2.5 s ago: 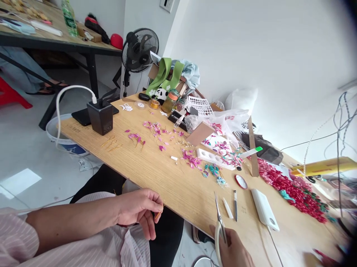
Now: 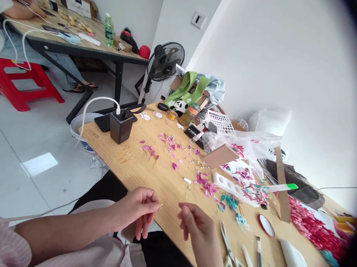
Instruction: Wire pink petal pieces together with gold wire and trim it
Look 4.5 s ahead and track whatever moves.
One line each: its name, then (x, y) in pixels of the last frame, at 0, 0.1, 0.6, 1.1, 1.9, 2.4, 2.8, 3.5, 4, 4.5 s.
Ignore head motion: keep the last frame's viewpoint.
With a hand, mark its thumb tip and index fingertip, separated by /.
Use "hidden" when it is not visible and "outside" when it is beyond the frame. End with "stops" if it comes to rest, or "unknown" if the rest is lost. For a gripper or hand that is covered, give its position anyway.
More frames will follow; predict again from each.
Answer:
gold wire piece: (161, 205) (157, 202) (134, 181) (132, 164) (134, 165) stops
left hand: (165, 204)/(156, 211) (161, 203)/(153, 207) (132, 184)/(128, 191) (123, 175)/(132, 170) (126, 176)/(133, 167) (128, 177)/(134, 168) (133, 181)/(135, 170) (135, 181)/(135, 169) (134, 182)/(135, 172) (134, 182)/(135, 172)
right hand: (185, 208)/(180, 209) (168, 198)/(165, 204) (137, 175)/(141, 184) (138, 159)/(139, 167) (147, 155)/(142, 155) (143, 159)/(139, 164) (146, 159)/(141, 165) (144, 162)/(139, 170) stops

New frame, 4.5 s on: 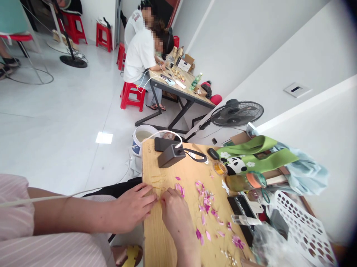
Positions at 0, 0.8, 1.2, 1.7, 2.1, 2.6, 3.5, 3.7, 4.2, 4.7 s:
right hand: (169, 200)/(162, 203) (170, 200)/(162, 206) (167, 199)/(162, 206) (167, 198)/(161, 205) (169, 200)/(160, 206) (170, 199)/(161, 206) (176, 199)/(169, 203) (166, 197)/(163, 201) (159, 198)/(162, 188) (162, 196)/(162, 193)

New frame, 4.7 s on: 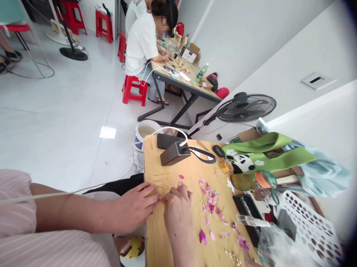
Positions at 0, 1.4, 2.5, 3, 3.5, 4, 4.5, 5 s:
gold wire piece: (162, 198) (160, 204) (161, 205) (166, 205) (168, 210) (166, 209) (167, 205) (164, 206)
left hand: (155, 213)/(159, 206) (157, 200)/(154, 204) (157, 202)/(155, 206) (163, 199)/(158, 205) (170, 211)/(162, 212) (166, 210)/(157, 211) (169, 205)/(159, 206) (167, 208)/(158, 208)
right hand: (165, 195)/(165, 192) (199, 205)/(192, 205) (183, 205)/(175, 207) (176, 205)/(171, 210) (175, 207)/(174, 218) (172, 207)/(171, 217) (173, 202)/(172, 213) (164, 204)/(168, 216)

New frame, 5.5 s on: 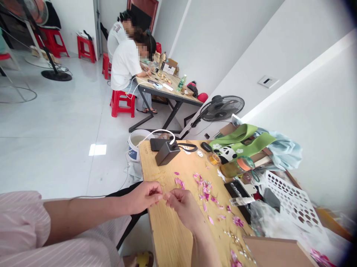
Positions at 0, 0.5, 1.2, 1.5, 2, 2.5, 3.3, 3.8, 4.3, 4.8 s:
gold wire piece: (164, 196) (154, 179) (155, 199) (155, 200) (151, 199) (153, 212) (152, 230) (150, 233) (148, 235) (147, 235)
left hand: (165, 197)/(158, 199) (154, 176)/(148, 182) (154, 186)/(149, 192) (150, 183)/(146, 189) (146, 188)/(143, 194) (154, 214)/(149, 219) (156, 234)/(148, 236) (154, 234)/(149, 236) (151, 238)/(148, 242) (150, 238)/(148, 240)
right hand: (167, 192)/(170, 205) (165, 193)/(156, 183) (145, 220)/(135, 224) (153, 201)/(139, 199) (147, 202)/(142, 205) (146, 218)/(136, 219) (147, 238)/(138, 238) (143, 244)/(132, 254) (141, 245)/(130, 256) (141, 243)/(129, 258)

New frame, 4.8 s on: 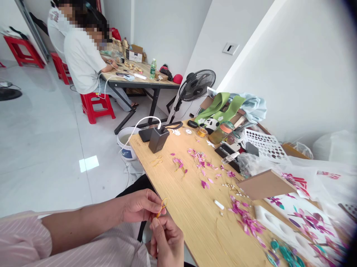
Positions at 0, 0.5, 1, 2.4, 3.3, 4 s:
gold wire piece: (161, 210) (160, 200) (155, 177) (161, 180) (162, 189) (178, 190)
gold wire piece: hidden hidden hidden (158, 160) (157, 160) (173, 192)
left hand: (163, 209)/(163, 213) (163, 192)/(161, 198) (154, 172)/(152, 179) (155, 159)/(153, 162) (154, 156)/(154, 161) (175, 190)/(173, 193)
right hand: (157, 217)/(152, 233) (159, 206)/(154, 218) (157, 175)/(157, 183) (164, 176)/(165, 186) (168, 184)/(167, 193) (184, 192)/(180, 198)

